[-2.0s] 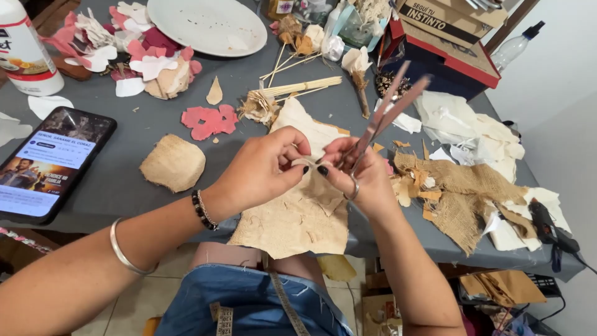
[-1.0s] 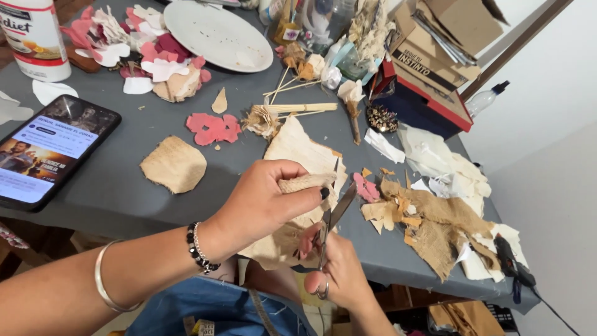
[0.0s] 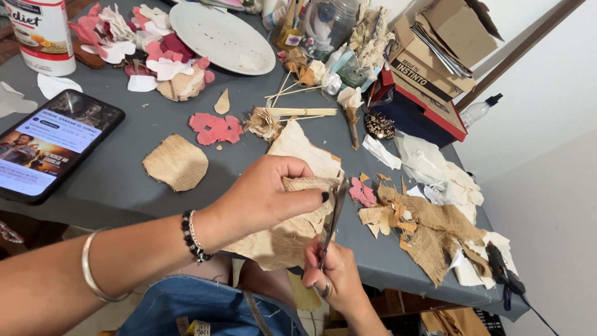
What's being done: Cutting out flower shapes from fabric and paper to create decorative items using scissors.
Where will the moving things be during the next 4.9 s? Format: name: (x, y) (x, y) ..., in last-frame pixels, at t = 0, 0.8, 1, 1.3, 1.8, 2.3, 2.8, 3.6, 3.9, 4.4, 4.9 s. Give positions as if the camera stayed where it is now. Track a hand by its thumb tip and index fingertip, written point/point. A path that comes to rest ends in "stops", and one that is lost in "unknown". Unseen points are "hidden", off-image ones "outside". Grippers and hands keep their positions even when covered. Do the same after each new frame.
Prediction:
metal scissors: (330, 222) (364, 219) (355, 230) (370, 248) (351, 248) (302, 276) (300, 274) (306, 273) (334, 270) (340, 273) (324, 274)
beige fabric flower cutout: (311, 184) (309, 220) (298, 234) (295, 237) (292, 250) (280, 253) (279, 252) (281, 250) (269, 264) (273, 274) (275, 270)
left hand: (320, 196)/(298, 203) (288, 223)/(293, 216) (291, 244)/(294, 238) (287, 239)/(288, 224) (294, 253)/(293, 251) (290, 246)/(255, 260) (286, 247)/(262, 260) (285, 251)/(259, 258) (273, 247)/(234, 266) (252, 280)/(260, 264) (264, 287)/(272, 264)
right hand: (311, 275)/(315, 268) (318, 232)/(326, 224) (305, 243)/(310, 236) (321, 253)/(327, 242) (307, 256)/(312, 256) outside/(280, 314) (284, 333)/(284, 315) outside/(296, 321) (324, 289)/(297, 294) (289, 279)/(298, 277) (277, 292)/(278, 280)

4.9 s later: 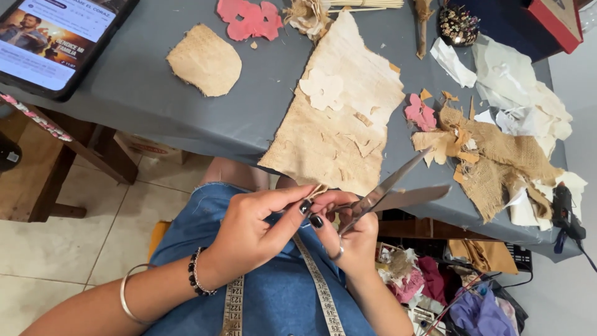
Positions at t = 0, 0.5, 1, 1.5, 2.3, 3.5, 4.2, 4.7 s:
metal scissors: (369, 203) (369, 197) (364, 194) (370, 200) (310, 221) (372, 204) (330, 218) (344, 216)
beige fabric flower cutout: (315, 192) (306, 206) (308, 213) (306, 207) (296, 213) (293, 209) (296, 207) (300, 211)
left hand: (302, 209)/(313, 186) (296, 209)/(305, 189) (294, 210)/(311, 215) (306, 219)/(312, 177) (296, 219)/(303, 209) (297, 227)/(302, 181) (299, 234)/(298, 181) (284, 222)/(298, 190)
right hand: (315, 215)/(318, 202) (312, 212)/(323, 198) (310, 223)/(318, 204) (317, 216)/(319, 209) (287, 276)/(312, 229) (309, 229)/(326, 209) (300, 222)/(310, 214) (308, 227)/(310, 223)

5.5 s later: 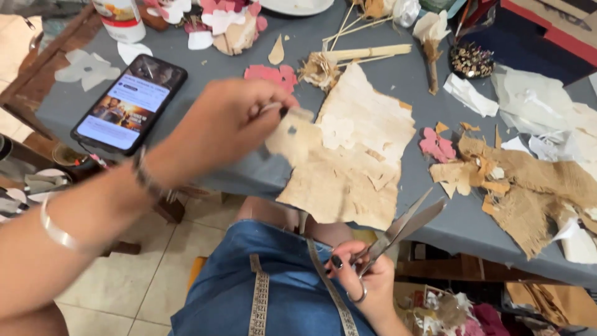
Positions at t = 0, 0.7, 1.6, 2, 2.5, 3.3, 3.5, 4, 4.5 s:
metal scissors: (381, 245) (361, 237) (428, 218) (290, 36) (267, 33) (290, 54) (290, 57) (319, 74) (418, 188)
beige fabric flower cutout: (293, 136) (275, 81) (275, 81) (270, 79) (270, 81) (265, 122) (261, 121) (271, 144) (329, 209)
rounded beige fabric piece: (236, 115) (242, 115) (281, 142) (277, 142) (257, 138) (261, 123) (259, 123) (269, 143) (333, 213)
left hand: (275, 113)/(273, 127) (238, 115)/(225, 95) (253, 148)/(276, 134) (267, 131)/(263, 114) (247, 132)/(258, 121) (238, 111)/(256, 104) (251, 118)/(257, 99) (260, 140)/(271, 124) (330, 225)/(331, 180)
right hand: (337, 256)/(334, 253) (321, 261)/(318, 256) (377, 238)/(376, 243) (293, 73)/(299, 62) (274, 73)/(284, 56) (281, 111)/(289, 94) (280, 112)/(287, 97) (303, 147)/(310, 120) (361, 214)/(371, 214)

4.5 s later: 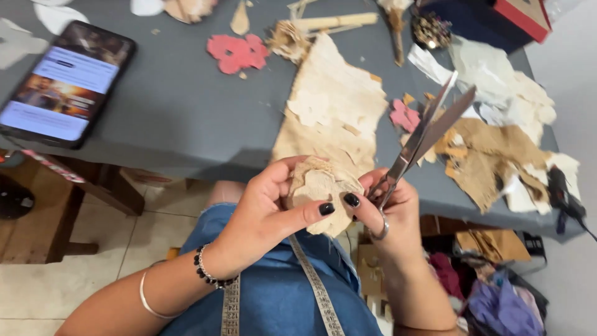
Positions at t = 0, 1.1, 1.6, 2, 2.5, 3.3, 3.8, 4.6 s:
metal scissors: (401, 164) (331, 232) (328, 229) (330, 222) (329, 222) (337, 213) (348, 199) (347, 196)
beige fabric flower cutout: (319, 193) (327, 186) (322, 189) (316, 189) (314, 189) (311, 207) (314, 202) (306, 195)
rounded beige fabric piece: (324, 197) (328, 179) (326, 180) (322, 179) (319, 179) (313, 209) (320, 207) (311, 202)
left hand: (323, 210)/(318, 164) (323, 207)/(335, 188) (323, 208)/(332, 188) (320, 206)/(329, 186) (320, 208)/(325, 191) (325, 205)/(317, 191) (332, 194)/(324, 220) (328, 188)/(322, 214)
right hand: (348, 194)/(357, 194) (321, 289)/(314, 250) (321, 283)/(314, 254) (313, 274)/(317, 257) (310, 272)/(318, 257) (324, 279)/(314, 257) outside/(313, 306) (316, 258)/(321, 248)

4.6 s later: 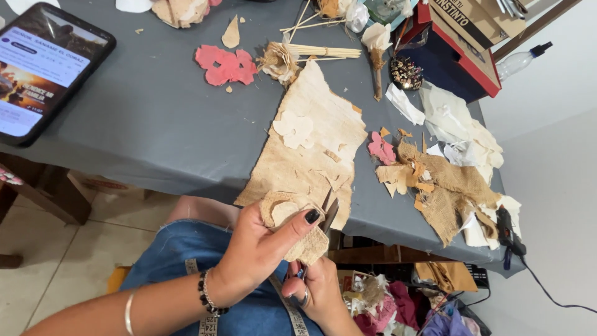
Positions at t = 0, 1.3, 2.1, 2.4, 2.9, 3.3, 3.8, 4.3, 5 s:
metal scissors: (326, 222) (332, 250) (328, 248) (326, 251) (325, 253) (326, 256) (325, 252) (325, 257) (324, 262)
beige fabric flower cutout: (291, 220) (322, 210) (326, 202) (330, 211) (330, 215) (329, 218) (330, 217) (331, 213) (315, 235)
rounded beige fabric piece: (295, 228) (324, 212) (328, 206) (334, 210) (336, 213) (335, 215) (337, 214) (336, 211) (316, 244)
left hand: (314, 215)/(305, 241) (327, 227)/(289, 214) (319, 218)/(319, 187) (309, 215)/(304, 195) (307, 220)/(329, 199) (300, 209)/(311, 195) (304, 214)/(311, 197) (318, 232)/(340, 193) (331, 226)/(323, 228)
right hand: (292, 286)/(294, 275) (313, 301)/(317, 286) (310, 304)/(318, 289) (314, 308)/(320, 293) (319, 319)/(319, 299) (322, 319)/(319, 297) (318, 309)/(319, 291) (322, 317)/(320, 294) (318, 314)/(301, 287)

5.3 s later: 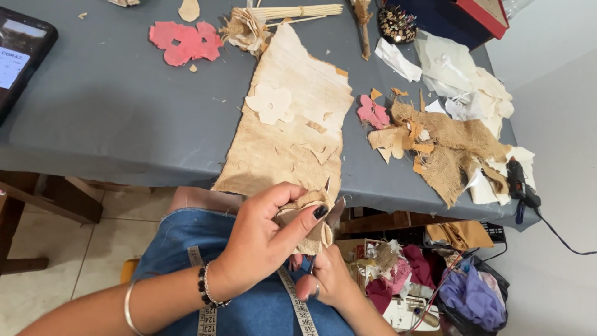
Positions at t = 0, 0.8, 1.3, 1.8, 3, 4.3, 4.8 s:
metal scissors: (325, 229) (330, 220) (350, 219) (355, 225) (424, 186) (410, 188) (414, 189)
beige fabric flower cutout: (302, 219) (305, 223) (329, 228) (333, 227) (413, 162) (409, 140) (420, 142)
rounded beige fabric piece: (306, 224) (310, 227) (333, 231) (336, 232) (410, 165) (410, 144) (422, 145)
left hand: (317, 213)/(315, 210) (319, 210)/(314, 217) (343, 216)/(339, 223) (350, 216)/(353, 215) (431, 168)/(428, 153) (420, 149)/(421, 124) (422, 151)/(430, 130)
right hand: (307, 291)/(300, 264) (302, 281)/(308, 269) (325, 287)/(322, 270) (325, 285)/(328, 268) (417, 222)/(404, 218) (393, 220)/(391, 218) (402, 218)/(389, 216)

